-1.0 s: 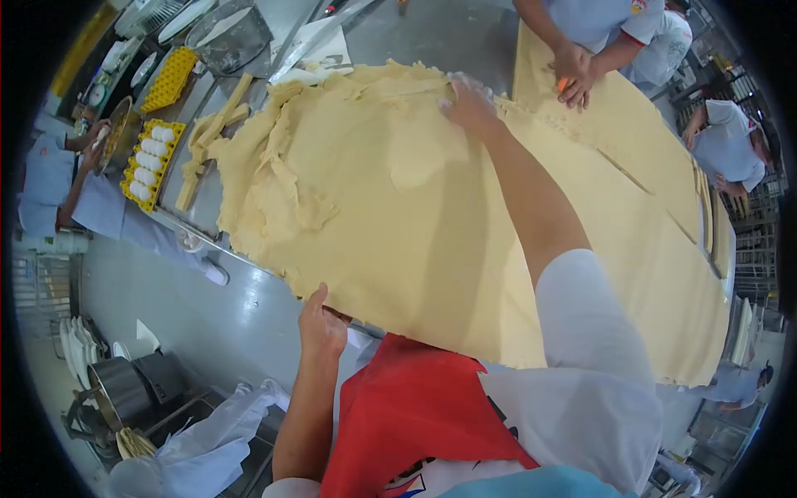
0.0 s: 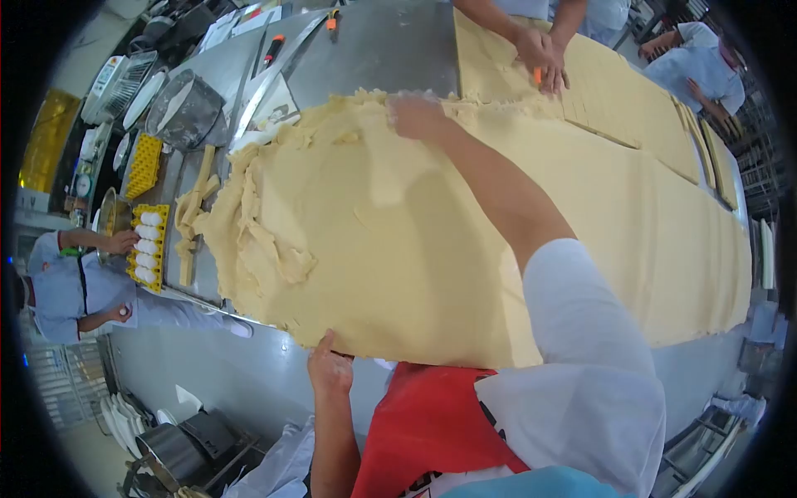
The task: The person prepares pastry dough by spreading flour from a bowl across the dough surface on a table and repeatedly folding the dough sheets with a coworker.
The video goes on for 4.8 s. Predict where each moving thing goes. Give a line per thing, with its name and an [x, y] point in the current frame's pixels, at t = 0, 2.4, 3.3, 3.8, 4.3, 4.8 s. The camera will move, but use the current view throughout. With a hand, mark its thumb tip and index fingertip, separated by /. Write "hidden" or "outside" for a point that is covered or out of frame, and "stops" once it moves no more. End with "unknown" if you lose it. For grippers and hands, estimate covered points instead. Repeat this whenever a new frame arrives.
large pale yellow dough sheet: [479, 230] hidden [323, 277] [370, 280] [422, 309] [472, 291]

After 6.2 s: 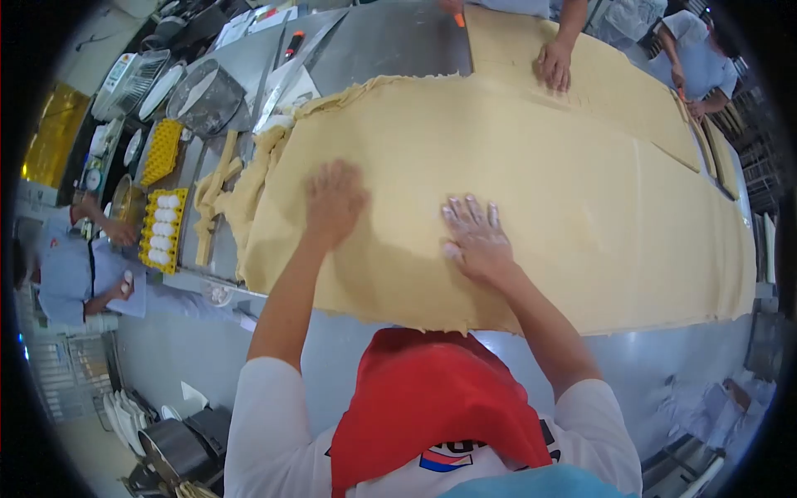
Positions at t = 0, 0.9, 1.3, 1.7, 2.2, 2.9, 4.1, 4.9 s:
large pale yellow dough sheet: [498, 205] [437, 186] [426, 181] [420, 178] [510, 231] [510, 231] [510, 231] [676, 248]
left hand: [364, 198]/[354, 168] [317, 112]/[307, 99] [321, 163]/[323, 150] [294, 106]/[283, 100] [373, 128]/[365, 104] [415, 184]/[397, 158] [608, 294]/[604, 273] [691, 321]/[690, 320]
right hand: [451, 244]/[452, 207] [394, 96]/[387, 62] [410, 103]/[398, 92] [387, 67]/[388, 60] [400, 133]/[406, 109] [593, 216]/[594, 197] [695, 334]/[693, 326] [722, 221]/[721, 210]

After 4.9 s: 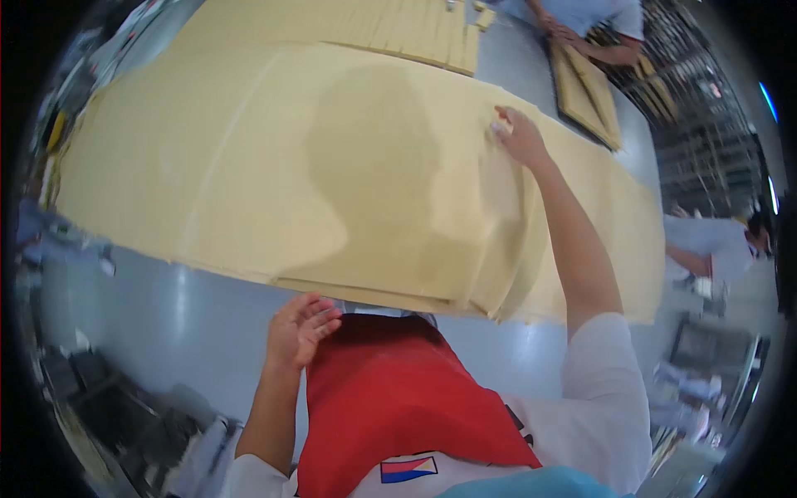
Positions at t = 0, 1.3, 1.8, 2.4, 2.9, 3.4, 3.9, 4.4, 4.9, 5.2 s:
large pale yellow dough sheet: [349, 174] [340, 186] [285, 175] [288, 208] [238, 202] [194, 180] [199, 188] [194, 191] [201, 208] [256, 190]
left hand: [302, 293]/[315, 292] [320, 302]/[326, 279] [296, 290]/[319, 284] [308, 281]/[319, 271] [202, 234]/[231, 210] [184, 218]/[193, 209] [188, 253]/[195, 242] [162, 241]/[165, 240] [227, 267]/[238, 265] [256, 275]/[268, 272]
right hand: [497, 125]/[501, 109] [444, 45]/[460, 34] [424, 71]/[434, 59] [331, 287]/[317, 264] [348, 293]/[334, 264] [263, 237]/[247, 217] [268, 293]/[252, 268] [218, 270]/[201, 246] [261, 290]/[251, 266] [398, 179]/[406, 154]

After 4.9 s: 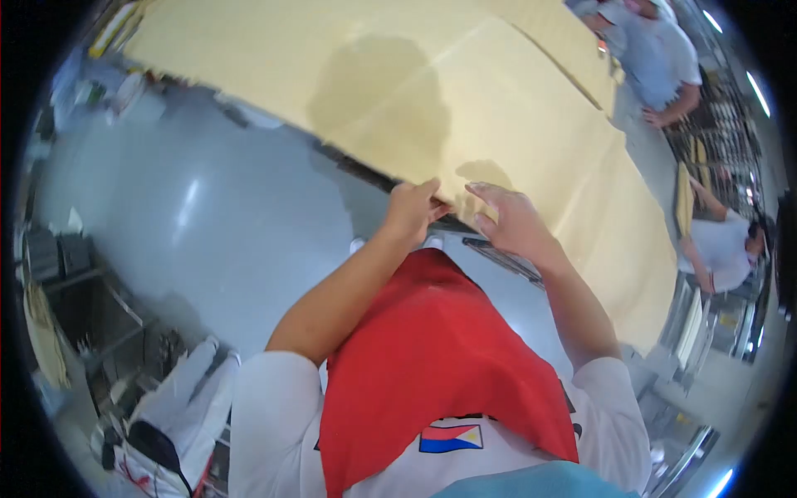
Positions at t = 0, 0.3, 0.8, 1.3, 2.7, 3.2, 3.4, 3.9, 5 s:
large pale yellow dough sheet: [436, 106] [485, 124] [518, 150] [533, 138] [568, 172] [575, 187] [566, 186] [583, 192] [575, 219]
left hand: [433, 175]/[439, 179] [464, 196]/[470, 198] [518, 230]/[512, 221] [547, 200]/[540, 194] [558, 252]/[561, 252] [602, 257]/[592, 241] [593, 261]/[579, 250] [624, 290]/[617, 277] [586, 277]/[581, 272]
right hand: [484, 211]/[476, 186] [580, 175]/[584, 161] [592, 117]/[596, 107] [599, 80]/[602, 76] [619, 149]/[622, 136] [616, 128]/[614, 121] [616, 129]/[614, 124] [654, 138]/[655, 129] [581, 131]/[582, 111]

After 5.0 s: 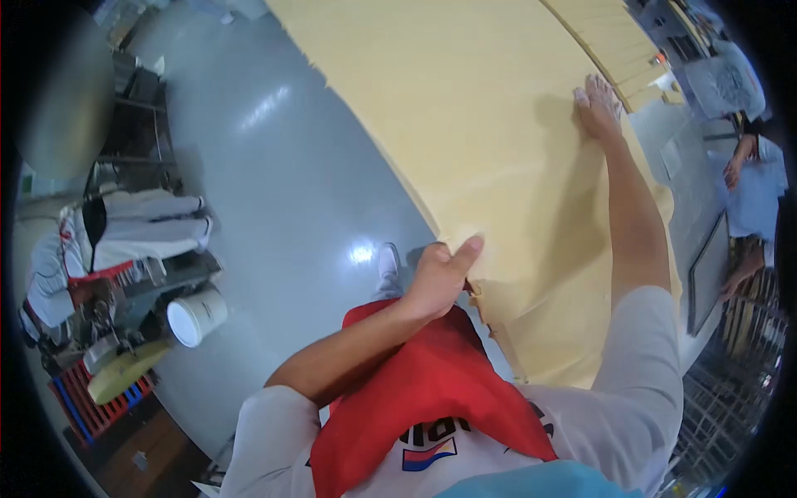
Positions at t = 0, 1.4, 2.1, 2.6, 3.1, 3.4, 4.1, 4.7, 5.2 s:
large pale yellow dough sheet: [479, 137] [538, 148] [432, 80] [440, 56] [438, 51] [442, 53] [439, 105] [439, 105] [469, 102]
left hand: [474, 236]/[481, 236] [456, 187]/[459, 170] [464, 145]/[477, 147] [460, 119]/[462, 108] [455, 127]/[456, 118] [420, 128]/[425, 118] [348, 174]/[351, 168] outside [418, 164]/[448, 174]
right hand: [574, 92]/[586, 75] [466, 156]/[473, 135] [493, 121]/[500, 115] [493, 118]/[502, 111] [493, 103]/[497, 98] [486, 110]/[494, 105] [400, 225]/[419, 172] [418, 217]/[428, 184] [452, 207]/[458, 192]

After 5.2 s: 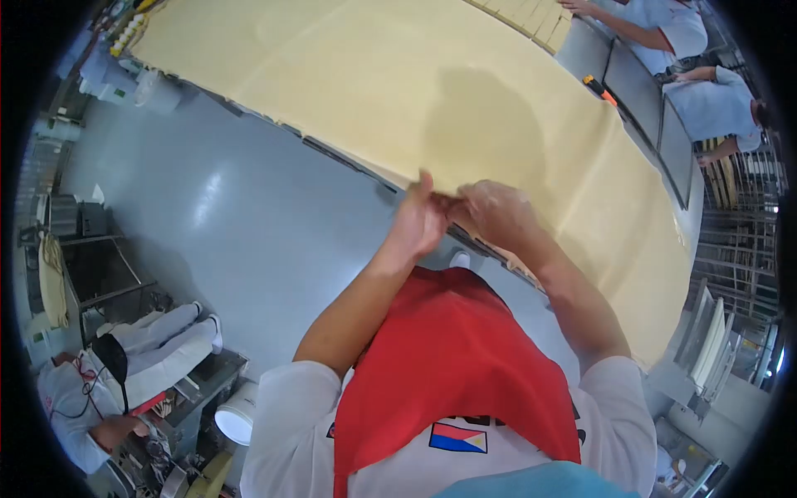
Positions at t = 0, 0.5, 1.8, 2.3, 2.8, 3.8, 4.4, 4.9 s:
large pale yellow dough sheet: [448, 112] [469, 127] [514, 144] [540, 177] [543, 184] [549, 212] [535, 235] [535, 235]
left hand: [432, 179]/[454, 178] [481, 243]/[486, 247] [538, 239]/[518, 234] [528, 245]/[520, 234] [603, 278]/[594, 268] [614, 354]/[610, 352] [572, 317]/[569, 294] [524, 327]/[506, 316]
right hand: [473, 202]/[471, 189] [433, 215]/[419, 181] [644, 166]/[648, 159] [644, 178]/[643, 168] [655, 171]/[654, 160] [681, 212]/[683, 209] [601, 245]/[603, 220] [568, 309]/[565, 287]

